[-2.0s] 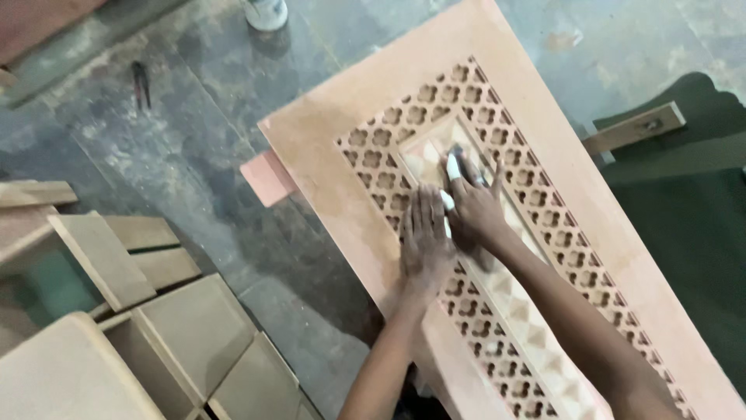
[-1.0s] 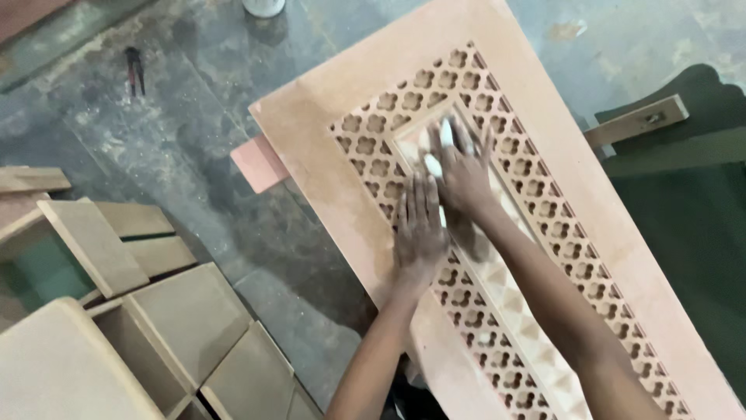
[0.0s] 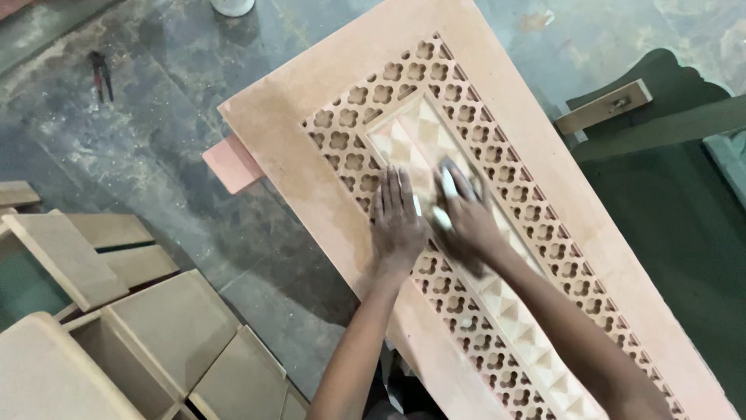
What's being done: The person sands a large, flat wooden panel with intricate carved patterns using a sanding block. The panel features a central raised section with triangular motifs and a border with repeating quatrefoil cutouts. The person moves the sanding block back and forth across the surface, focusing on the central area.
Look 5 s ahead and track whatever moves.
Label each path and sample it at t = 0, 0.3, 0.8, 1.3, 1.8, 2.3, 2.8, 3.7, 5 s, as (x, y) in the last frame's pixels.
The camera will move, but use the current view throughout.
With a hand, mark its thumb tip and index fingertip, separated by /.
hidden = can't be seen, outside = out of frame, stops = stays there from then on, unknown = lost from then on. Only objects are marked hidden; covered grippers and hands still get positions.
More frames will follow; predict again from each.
small gray sanding pad: (456, 178) (435, 140) (441, 153) (449, 168) (448, 186) (451, 185) (399, 181) (420, 196) (437, 213)
left hand: (418, 204)/(402, 169) (414, 201)/(405, 166) (413, 202)/(400, 168) (416, 200)/(399, 169) (417, 201)/(399, 176) (428, 218)/(454, 195) (364, 188)/(389, 195) (371, 176)/(411, 197) (396, 218)/(433, 227)
right hand: (429, 202)/(441, 167) (422, 181)/(432, 145) (422, 194)/(432, 155) (417, 189)/(430, 149) (421, 230)/(438, 192) (428, 304)/(459, 282) (403, 271)/(437, 274) (380, 230)/(407, 248) (416, 271)/(436, 295)

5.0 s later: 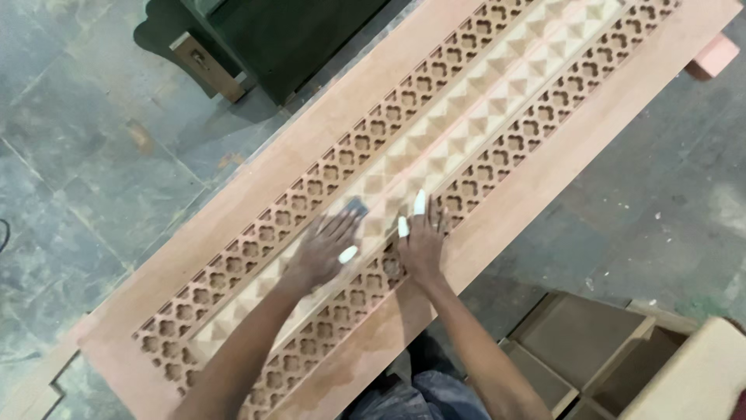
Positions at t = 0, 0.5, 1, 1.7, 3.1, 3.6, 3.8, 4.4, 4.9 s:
small gray sanding pad: (349, 215) (356, 205) (376, 184) (381, 188) (423, 143) (420, 144) (428, 129) (448, 124) (436, 142)
left hand: (360, 248)/(361, 215) (369, 236)/(370, 201) (382, 220)/(388, 184) (394, 211)/(399, 177) (418, 187)/(423, 150) (422, 189)/(432, 149) (439, 174)/(439, 136) (452, 166)/(459, 122) (451, 166)/(456, 129)
right hand: (401, 221)/(418, 198) (412, 205)/(432, 183) (406, 205)/(429, 181) (422, 199)/(442, 179) (424, 204)/(444, 181) (427, 203)/(445, 179) (425, 205)/(447, 179) (442, 191)/(459, 167) (514, 119)/(544, 103)

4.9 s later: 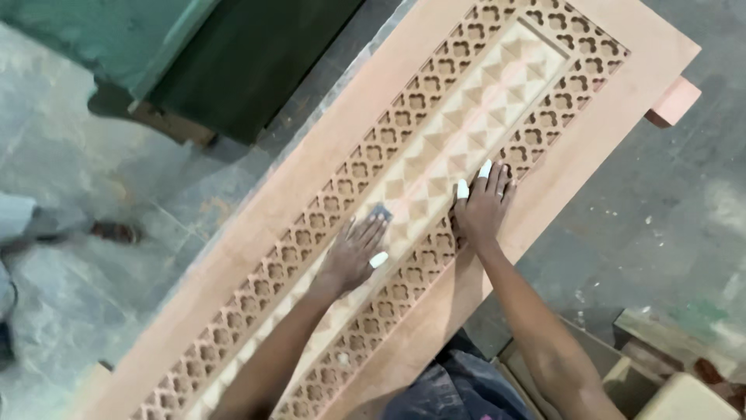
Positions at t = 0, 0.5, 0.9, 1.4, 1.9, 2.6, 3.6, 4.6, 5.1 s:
small gray sanding pad: (375, 220) (390, 200) (414, 168) (438, 140) (414, 185) (416, 165) (411, 169) (410, 192) (426, 196)
left hand: (394, 242)/(393, 205) (403, 244)/(401, 204) (431, 202)/(424, 163) (442, 185)/(445, 141) (436, 198)/(434, 163) (439, 193)/(438, 153) (428, 203)/(429, 164) (424, 223)/(424, 185) (438, 221)/(441, 184)
right hand: (458, 177)/(487, 158) (464, 181)/(491, 159) (463, 181)/(490, 159) (463, 182)/(490, 160) (460, 185)/(486, 162) (467, 177)/(493, 156) (466, 182)/(494, 166) (476, 187)/(508, 163) (479, 197)/(506, 182)

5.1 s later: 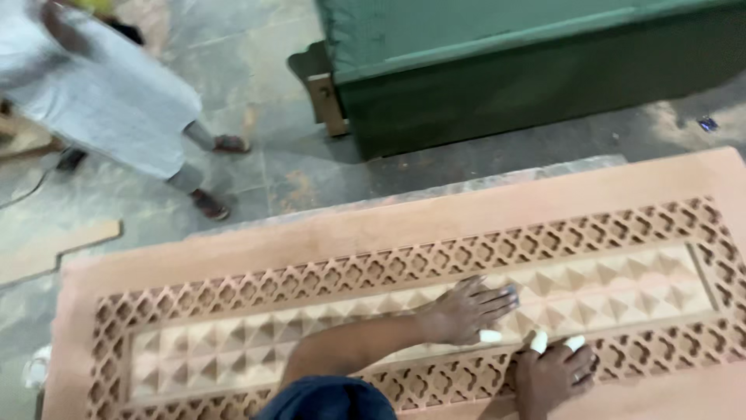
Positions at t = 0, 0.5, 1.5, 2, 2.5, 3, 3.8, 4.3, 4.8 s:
small gray sanding pad: (499, 299) (510, 292) (537, 275) (576, 262) (575, 292) (595, 286) (667, 301) (695, 286) (694, 278)
left hand: (496, 328)/(520, 298) (502, 335)/(526, 296) (535, 314)/(557, 281) (573, 306)/(593, 271) (536, 345)/(533, 311) (555, 342)/(542, 307) (528, 347)/(534, 314) (520, 342)/(523, 310) (519, 342)/(521, 309)
right hand: (539, 332)/(572, 336) (539, 332)/(576, 328) (544, 331)/(573, 325) (540, 328)/(572, 319) (550, 346)/(579, 324) (585, 297)/(603, 280) (605, 284)/(649, 285) (632, 271)/(642, 273) (656, 255)/(692, 262)

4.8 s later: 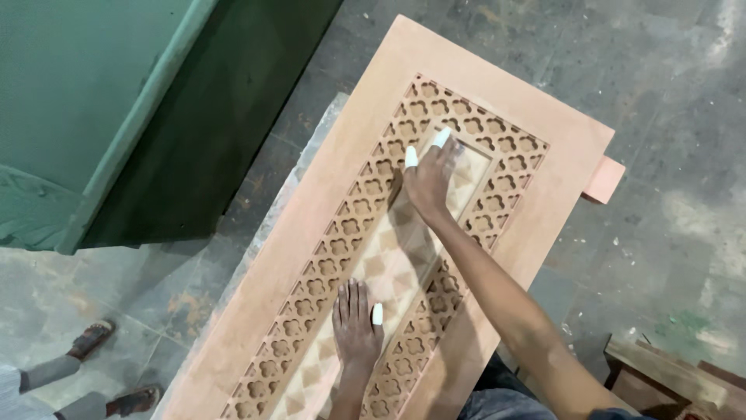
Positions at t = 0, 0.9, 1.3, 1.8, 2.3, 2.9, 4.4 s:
small gray sanding pad: (448, 153) (442, 155) (442, 183) (444, 164) (449, 155) (441, 148) (439, 164)
left hand: (378, 305)/(361, 280) (400, 274)/(393, 236) (403, 245)/(401, 209) (407, 237)/(402, 206) (405, 239)/(403, 200) (404, 233)/(396, 198) (391, 237)/(385, 208)
right hand: (416, 154)/(443, 136) (412, 187)/(436, 166) (415, 190)/(446, 167) (417, 186)/(444, 164) (417, 184)/(440, 167) (413, 178)/(434, 160) (410, 188)/(432, 167)

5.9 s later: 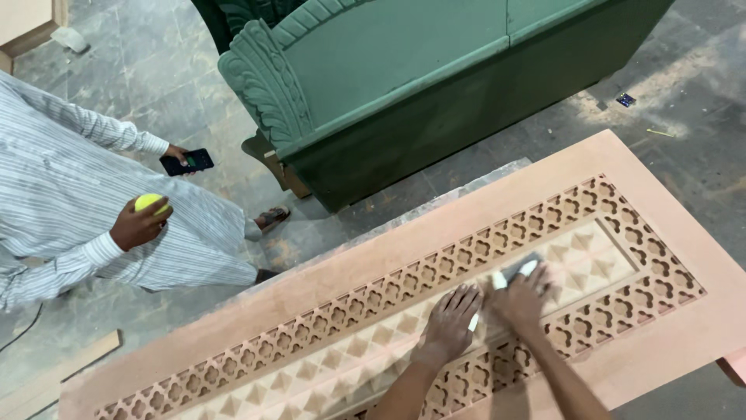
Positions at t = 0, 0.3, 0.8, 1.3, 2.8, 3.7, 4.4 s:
small gray sanding pad: (521, 268) (523, 277) (514, 282) (546, 279) (560, 274) (556, 266) (467, 276)
left hand: (471, 319)/(479, 289) (468, 328)/(474, 291) (465, 323)/(464, 293) (491, 308)/(468, 284) (519, 283)/(507, 278) (510, 319)/(481, 320) (424, 330)/(405, 322)
right hand: (496, 272)/(532, 260) (501, 273)/(541, 267) (508, 318)/(500, 295) (552, 310)/(535, 287) (584, 304)/(557, 290) (538, 310)/(520, 279) (473, 317)/(459, 297)

